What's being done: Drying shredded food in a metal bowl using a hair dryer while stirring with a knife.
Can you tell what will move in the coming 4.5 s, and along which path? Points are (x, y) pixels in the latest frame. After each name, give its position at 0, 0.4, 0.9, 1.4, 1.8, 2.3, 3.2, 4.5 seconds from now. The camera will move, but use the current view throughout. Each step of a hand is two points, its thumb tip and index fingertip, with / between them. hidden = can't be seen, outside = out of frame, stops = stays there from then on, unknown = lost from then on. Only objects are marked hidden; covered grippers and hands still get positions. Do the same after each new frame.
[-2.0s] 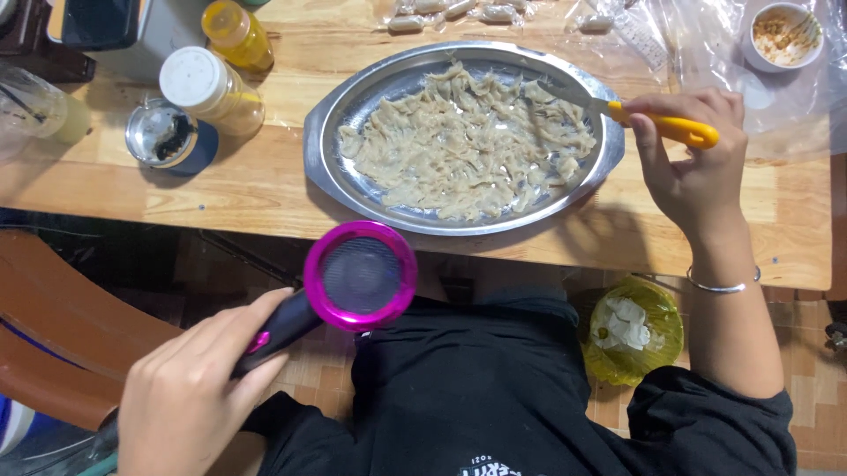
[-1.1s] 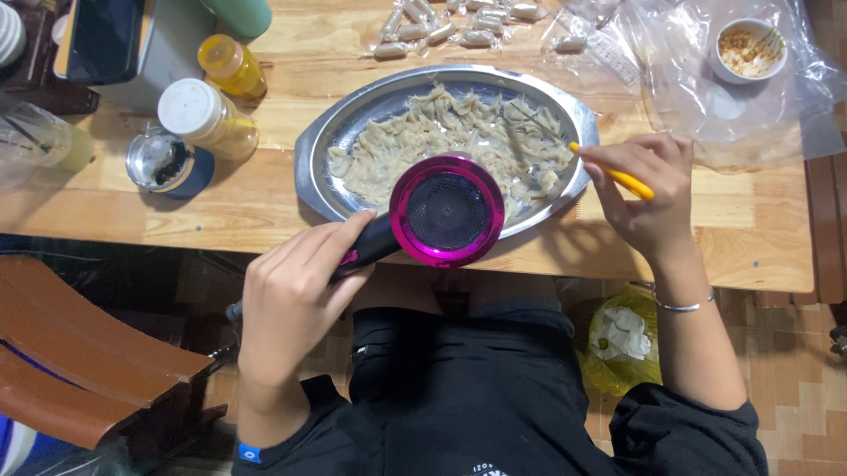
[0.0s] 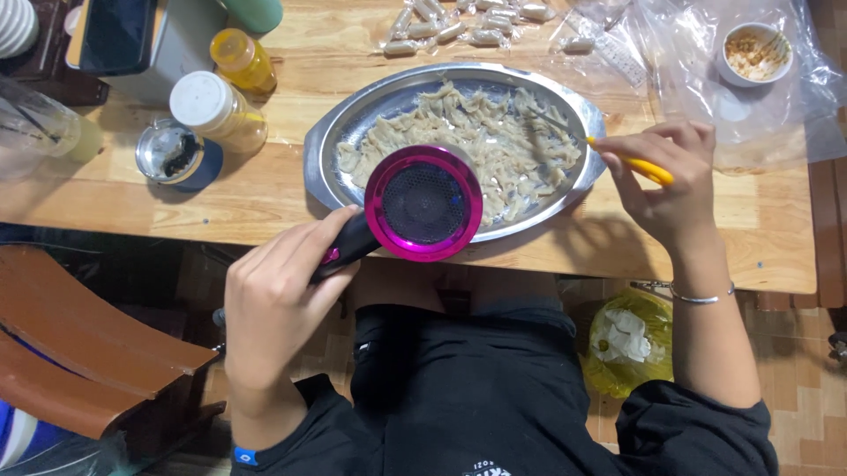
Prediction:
black and magenta hair dryer: (408, 212) (394, 214) (395, 214) (392, 217) (400, 222) (399, 222) (386, 231) (375, 237)
yellow-handled knife: (598, 144) (586, 158) (584, 157) (597, 155) (605, 157) (621, 162) (604, 177) (573, 132)
left hand: (353, 256)/(351, 212) (339, 261)/(336, 217) (343, 260)/(339, 218) (339, 262)/(334, 219) (343, 264)/(341, 222) (341, 265)/(339, 222) (327, 273)/(322, 231) (320, 281)/(310, 241)
right hand: (604, 155)/(600, 145) (593, 167)/(591, 156) (591, 165)/(590, 155) (611, 156)/(604, 147) (613, 161)/(613, 152) (637, 164)/(632, 155) (624, 170)/(616, 169) (586, 145)/(581, 132)

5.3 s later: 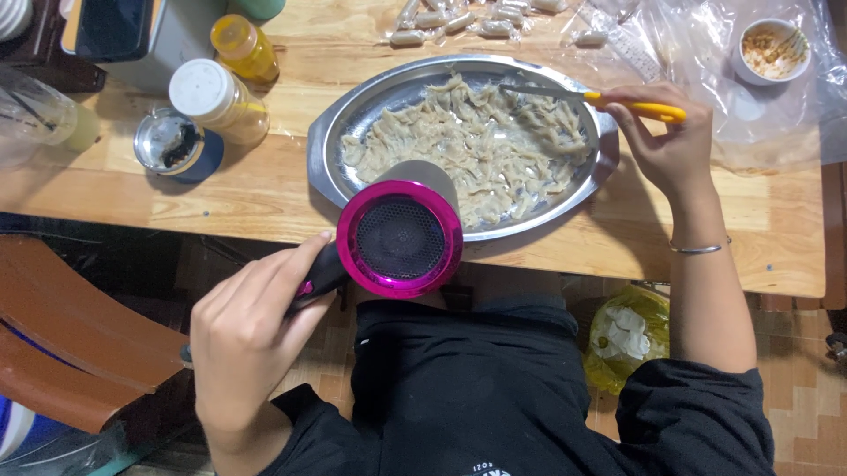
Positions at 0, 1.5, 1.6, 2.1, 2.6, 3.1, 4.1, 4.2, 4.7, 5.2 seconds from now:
black and magenta hair dryer: (389, 238) (366, 235) (366, 236) (365, 233) (365, 232) (365, 235) (374, 233) (374, 230) (394, 218) (393, 216)
yellow-handled knife: (594, 98) (501, 210) (500, 210) (502, 207) (526, 187) (514, 183) (563, 123) (577, 117) (584, 77) (594, 88)
left hand: (329, 286)/(323, 238) (311, 282)/(298, 241) (311, 282)/(298, 241) (309, 280)/(298, 239) (311, 281)/(297, 239) (309, 285)/(298, 242) (319, 282)/(306, 238) (317, 280)/(307, 236) (354, 258)/(312, 231) (371, 246)/(329, 228)
right hand: (606, 108)/(606, 96) (524, 214)/(499, 222) (522, 217)/(498, 224) (513, 217)/(503, 223) (532, 202)/(535, 204) (521, 192)/(514, 187) (574, 138)/(574, 124) (590, 126)/(586, 114) (604, 71)/(599, 68) (609, 95)/(605, 81)

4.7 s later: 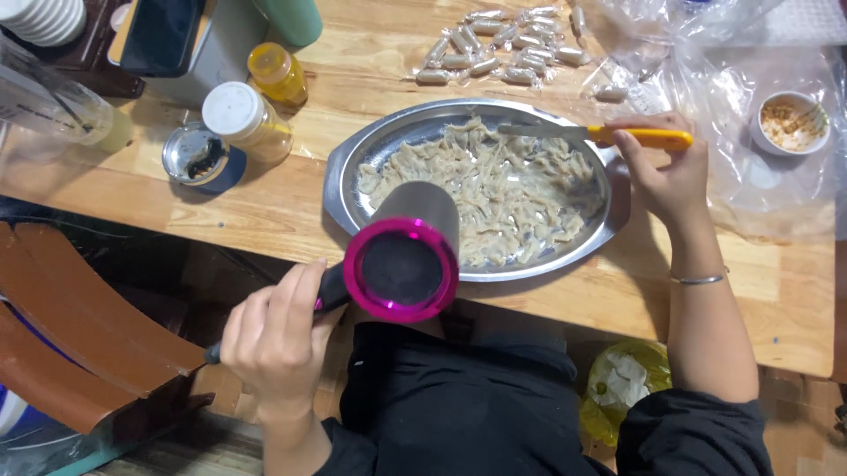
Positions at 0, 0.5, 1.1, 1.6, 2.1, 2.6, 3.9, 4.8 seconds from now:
black and magenta hair dryer: (397, 258) (397, 253) (389, 265) (385, 272) (382, 274) (366, 270) (376, 276) (366, 283)
yellow-handled knife: (597, 134) (606, 145) (584, 151) (572, 167) (582, 162) (609, 169) (566, 193) (627, 167)
left hand: (354, 294)/(316, 262) (372, 281)/(333, 258) (363, 295)/(328, 270) (360, 299)/(323, 276) (351, 306)/(318, 279) (327, 298)/(301, 283) (343, 304)/(312, 285) (320, 304)/(300, 292)
right hand: (617, 130)/(613, 126) (621, 153)/(617, 139) (597, 162)/(596, 150) (588, 173)/(586, 162) (598, 166)/(595, 156) (632, 155)/(621, 159) (584, 181)/(574, 178) (656, 141)/(644, 154)

